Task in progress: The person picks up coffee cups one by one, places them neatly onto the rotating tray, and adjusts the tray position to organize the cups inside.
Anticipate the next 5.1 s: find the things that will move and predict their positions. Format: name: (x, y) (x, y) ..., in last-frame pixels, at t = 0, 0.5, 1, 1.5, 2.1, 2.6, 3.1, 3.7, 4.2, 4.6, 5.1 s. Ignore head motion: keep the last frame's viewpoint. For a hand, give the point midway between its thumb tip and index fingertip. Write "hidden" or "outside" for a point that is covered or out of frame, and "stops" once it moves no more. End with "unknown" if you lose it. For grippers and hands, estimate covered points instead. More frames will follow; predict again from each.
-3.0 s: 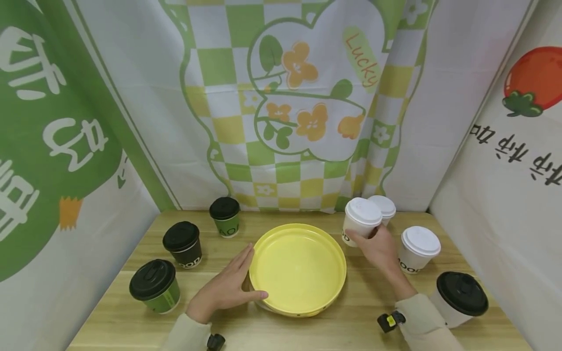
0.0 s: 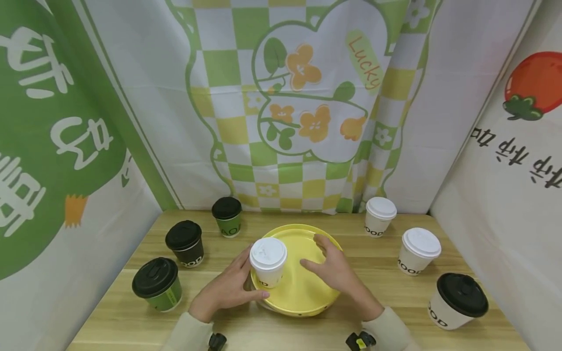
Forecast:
white cup with white lid: (379, 216) (379, 216) (379, 215) (380, 215) (373, 212) (348, 214) (324, 250) (303, 277) (298, 283) stops
right hand: (300, 245) (348, 232) (362, 226) (367, 220) (361, 215) (336, 216) (313, 251) (293, 279) (289, 285) (288, 286) (297, 279)

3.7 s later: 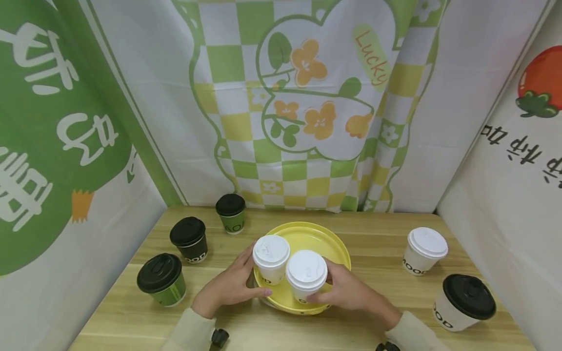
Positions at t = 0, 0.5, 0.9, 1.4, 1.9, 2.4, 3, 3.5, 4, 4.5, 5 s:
white cup with black lid: (463, 302) (463, 302) (463, 302) (463, 302) (463, 302) (463, 302) (463, 302) (462, 302) (429, 281) (380, 243) (322, 229)
right hand: (296, 277) (292, 283) (291, 284) (300, 278) (351, 253) (433, 257) (459, 289) (446, 292) (416, 271) (366, 236) (310, 224)

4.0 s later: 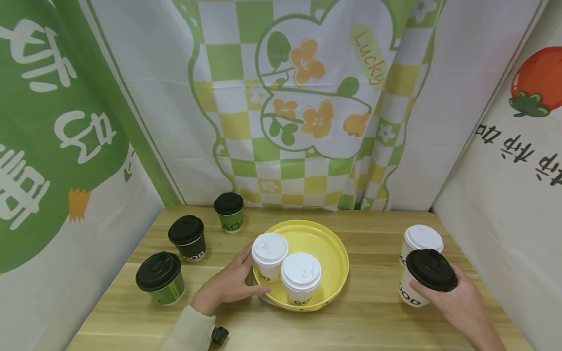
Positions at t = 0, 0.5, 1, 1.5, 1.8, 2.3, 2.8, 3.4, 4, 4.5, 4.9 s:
white cup with black lid: (426, 277) (377, 240) (321, 226) (293, 224) (287, 226) (284, 226) stops
right hand: (413, 268) (364, 234) (309, 222) (282, 222) (278, 225) (277, 225) (276, 226) (300, 218) (364, 209) (429, 231) (426, 249)

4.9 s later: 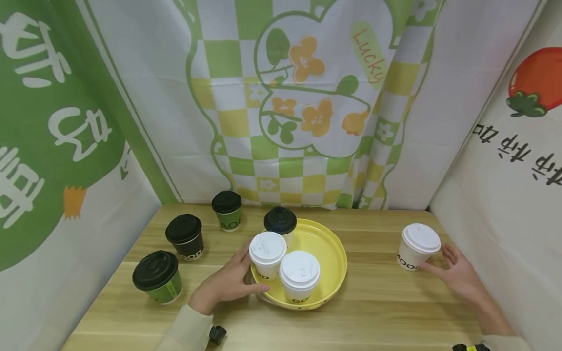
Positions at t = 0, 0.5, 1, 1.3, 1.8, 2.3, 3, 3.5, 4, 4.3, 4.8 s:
white cup with white lid: (417, 247) (418, 246) (407, 238) (386, 231) (339, 229) (315, 238) (308, 241) (304, 239) (303, 239) (305, 244) (305, 244)
right hand: (424, 247) (405, 244) (394, 236) (373, 230) (329, 229) (306, 239) (301, 243) (296, 243) (300, 244) (314, 239) (324, 245)

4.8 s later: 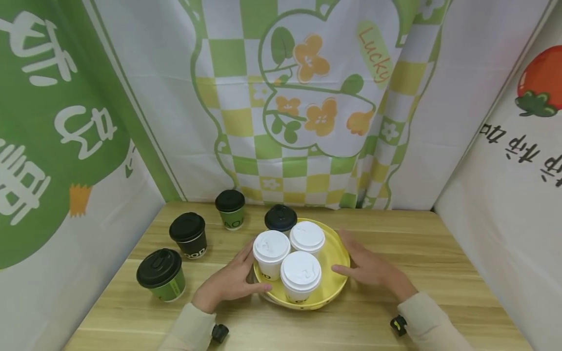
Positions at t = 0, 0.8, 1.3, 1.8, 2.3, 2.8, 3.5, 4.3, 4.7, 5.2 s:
green cup with black lid: (162, 274) (162, 274) (162, 274) (162, 274) (162, 274) (164, 275) (164, 276) (176, 267) (193, 261) (210, 255)
left hand: (259, 258) (249, 252) (209, 240) (137, 256) (145, 277) (162, 275) (164, 276) (176, 267) (191, 261) (208, 256)
right hand: (328, 245) (326, 251) (326, 257) (326, 263) (325, 238) (325, 242) (330, 259) (325, 242) (326, 249) (329, 255)

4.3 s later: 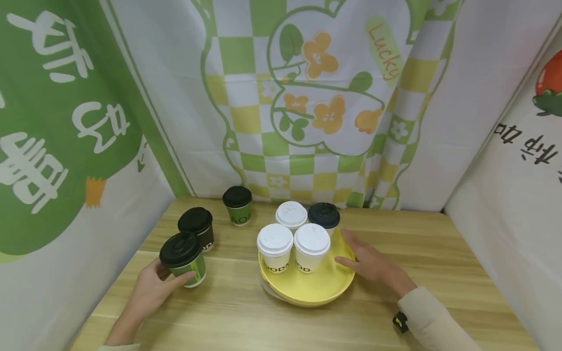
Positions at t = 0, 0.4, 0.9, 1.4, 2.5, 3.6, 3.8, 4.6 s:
green cup with black lid: (184, 259) (201, 253) (218, 248) (239, 236) (269, 241) (277, 252) (279, 251) (282, 239)
left hand: (183, 259) (198, 254) (215, 250) (237, 240) (265, 243) (270, 252) (269, 248) (217, 251)
right hand: (330, 241) (332, 247) (335, 253) (330, 247) (328, 251) stops

